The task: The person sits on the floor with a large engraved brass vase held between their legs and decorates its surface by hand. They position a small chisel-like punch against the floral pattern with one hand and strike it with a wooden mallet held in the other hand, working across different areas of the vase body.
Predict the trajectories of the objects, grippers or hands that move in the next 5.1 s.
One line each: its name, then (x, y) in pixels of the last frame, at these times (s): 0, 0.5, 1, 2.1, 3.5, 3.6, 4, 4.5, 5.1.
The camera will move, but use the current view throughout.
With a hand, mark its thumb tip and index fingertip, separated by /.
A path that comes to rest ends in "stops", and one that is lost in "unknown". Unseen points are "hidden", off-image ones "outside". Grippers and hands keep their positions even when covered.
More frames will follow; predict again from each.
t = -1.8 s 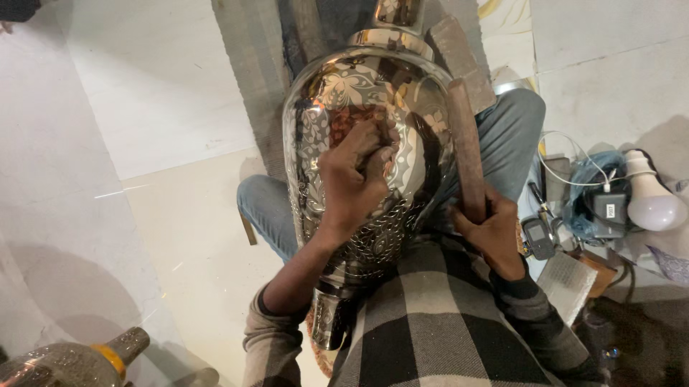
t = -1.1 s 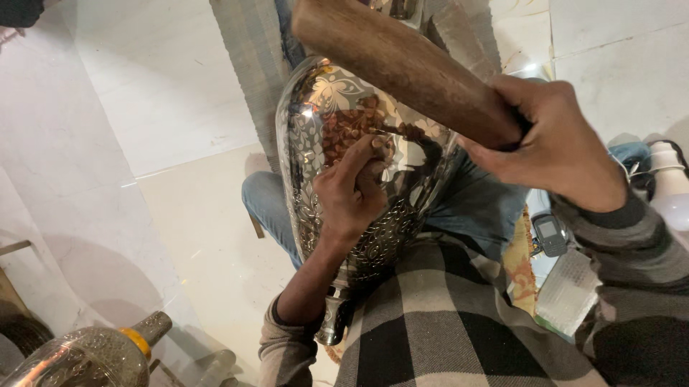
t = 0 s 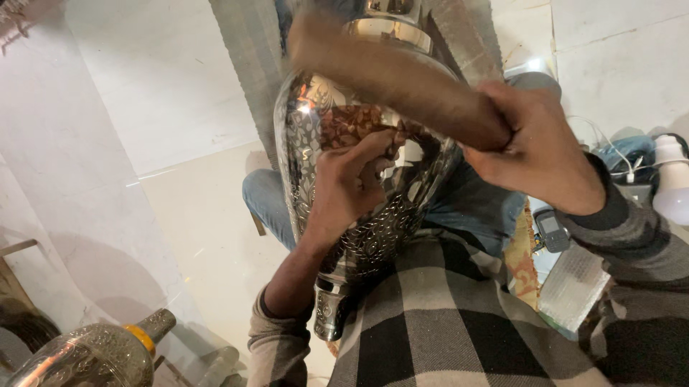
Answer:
wooden mallet stick: (407, 84) (446, 104) (484, 185) (491, 89) (342, 125) (397, 138) (492, 127) (485, 108) (399, 102)
small metal chisel punch: (396, 142) (405, 148) (416, 173) (406, 143) (372, 163) (374, 160) (384, 147) (392, 143) (381, 146)
left hand: (373, 174)/(388, 140) (374, 175)/(406, 139) (393, 168)/(439, 168) (374, 162)/(408, 131) (364, 175)/(367, 153) (359, 173)/(364, 153) (366, 158)/(384, 135) (371, 162)/(395, 133) (372, 184)/(375, 140)
right hand: (473, 159)/(474, 131) (486, 168)/(498, 146) (466, 212)/(489, 206) (488, 167)/(507, 162) (430, 139)/(415, 99) (472, 144)/(449, 110) (460, 191)/(469, 185) (503, 182)/(507, 166) (475, 154)/(472, 125)

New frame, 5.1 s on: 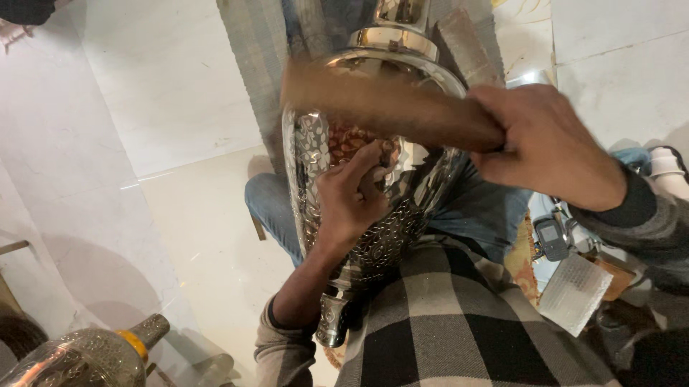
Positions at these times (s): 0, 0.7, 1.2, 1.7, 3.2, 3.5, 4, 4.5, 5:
wooden mallet stick: (404, 110) (368, 136) (350, 114) (438, 111) (450, 148) (502, 126) (486, 163) (474, 106) (460, 37)
small metal chisel punch: (385, 153) (375, 171) (376, 176) (397, 166) (384, 171) (360, 140) (413, 147) (386, 137) (395, 137)
left hand: (375, 190)/(379, 146) (363, 185)/(369, 167) (366, 184)/(363, 167) (372, 187)/(392, 156) (370, 172)/(385, 162) (373, 160)/(370, 134) (380, 151)/(418, 130) (371, 151)/(385, 126) (378, 150)/(392, 119)
right hand: (478, 162)/(475, 134) (457, 155)/(445, 123) (440, 153)/(428, 111) (488, 169)/(488, 134) (539, 189)/(537, 159) (459, 183)/(471, 177) (463, 213)/(477, 199) (462, 178)/(480, 165) (501, 129)/(517, 104)

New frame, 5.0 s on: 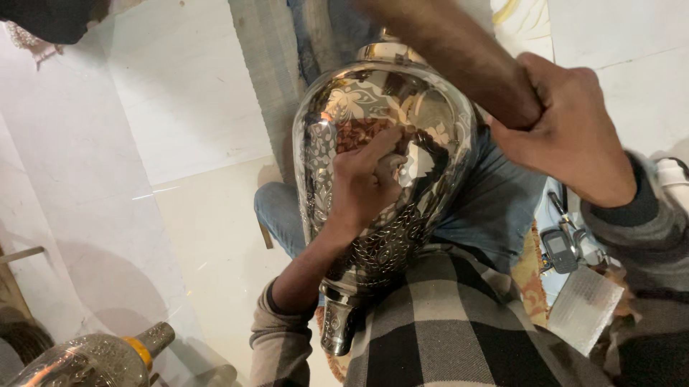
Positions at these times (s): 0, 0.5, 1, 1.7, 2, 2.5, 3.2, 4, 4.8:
wooden mallet stick: (463, 52) (490, 157) (530, 192) (444, 109) (403, 111) (539, 173) (531, 117) (553, 148) (517, 216)
small metal chisel punch: (401, 146) (433, 156) (451, 171) (407, 143) (396, 146) (435, 128) (458, 137) (459, 157) (456, 190)
left hand: (384, 159)/(398, 129) (411, 160)/(452, 148) (427, 167)/(463, 161) (394, 155)/(413, 122) (395, 175)/(389, 137) (417, 150)/(444, 115) (427, 145)/(464, 126) (434, 155)/(470, 151) (424, 182)/(443, 197)
right hand: (505, 139)/(520, 115) (502, 209)/(509, 187) (479, 227)/(490, 219) (501, 147)/(498, 118) (511, 131)/(503, 108) (489, 198)/(500, 188) (504, 191)/(520, 179) (492, 205)/(508, 195) (489, 200)/(505, 204)

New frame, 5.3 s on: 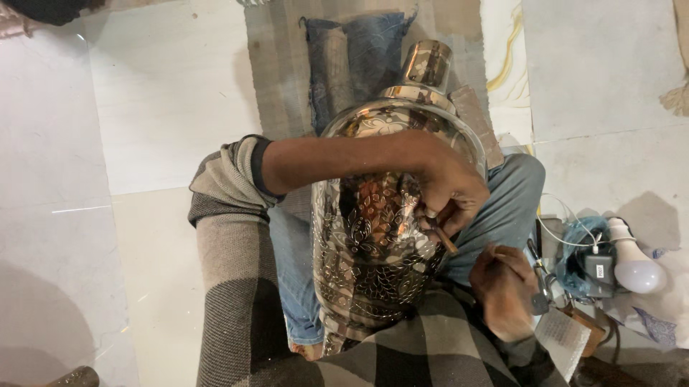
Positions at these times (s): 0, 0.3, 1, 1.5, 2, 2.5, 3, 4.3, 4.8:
wooden mallet stick: (506, 296) (480, 263) (479, 264) (493, 257) (485, 270) (505, 295) (493, 248) (463, 164) (484, 205)
small metal chisel punch: (441, 235) (452, 229) (455, 224) (457, 225) (450, 229) (449, 229) (448, 211) (416, 176) (438, 171)
left hand: (424, 223)/(436, 244) (433, 221)/(451, 234) (439, 215)/(449, 227) (429, 219)/(447, 231) (427, 217)/(439, 235) (416, 225)/(436, 229) (427, 197)/(457, 207) (404, 181)/(431, 163) (417, 184)/(451, 170)
right hand: (485, 245)/(495, 245) (475, 247)/(485, 250) (462, 251)/(482, 253) (460, 249)/(482, 237) (458, 248)/(468, 246) (456, 244)/(460, 248) (456, 239)/(470, 243) (495, 218)/(494, 192) (448, 247)/(455, 249)

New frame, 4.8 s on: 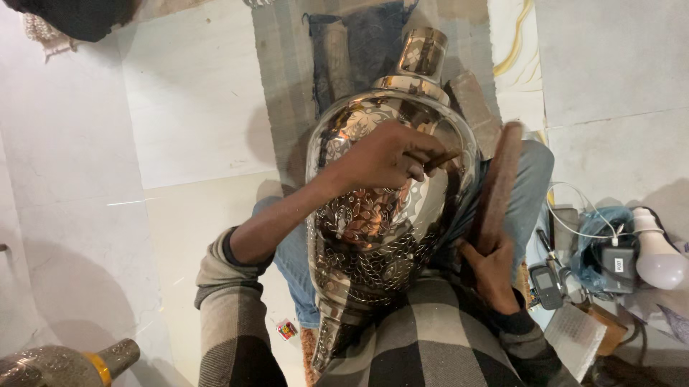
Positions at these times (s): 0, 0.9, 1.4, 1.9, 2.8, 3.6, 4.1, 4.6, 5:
wooden mallet stick: (497, 196) (509, 239) (493, 219) (531, 193) (429, 106) (442, 115) (484, 220) (501, 207) (484, 205)
small metal chisel punch: (439, 161) (444, 197) (445, 195) (443, 175) (392, 150) (417, 155) (438, 186) (447, 164) (444, 183)
left hand: (419, 175)/(451, 159) (417, 186)/(446, 195) (414, 186)/(432, 186) (414, 178)/(445, 169) (381, 165)/(394, 144) (397, 165)/(424, 147) (422, 188)/(443, 188) (419, 172)/(455, 157) (421, 176)/(453, 178)
right hand: (459, 239)/(467, 240) (474, 231)/(489, 233) (464, 229)/(476, 226) (484, 227)/(492, 221) (496, 150)/(496, 128) (482, 176)/(485, 142) (475, 256)/(493, 243) (465, 244)/(475, 236) (459, 249)/(471, 237)

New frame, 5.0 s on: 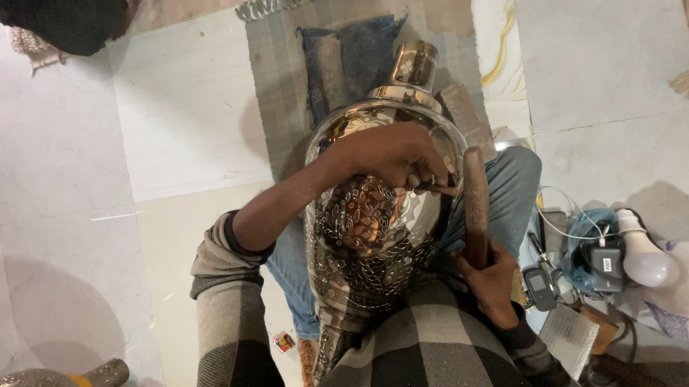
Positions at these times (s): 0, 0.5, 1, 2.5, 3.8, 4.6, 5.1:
wooden mallet stick: (476, 211) (479, 216) (492, 207) (423, 129) (516, 92) (550, 183) (482, 209)
small metal chisel punch: (438, 189) (437, 194) (433, 189) (395, 158) (395, 153) (424, 173) (427, 157)
left hand: (415, 183)/(447, 184) (410, 184)/(443, 185) (407, 187)/(441, 180) (380, 168)/(398, 150) (374, 164)/(396, 142) (401, 177)/(427, 170) (407, 167)/(440, 152)
right hand: (453, 254)/(464, 242) (470, 236)/(480, 231) (462, 236)/(472, 224) (472, 162)/(480, 144) (472, 164)/(482, 148) (478, 215)/(491, 205) (463, 251)/(474, 238)

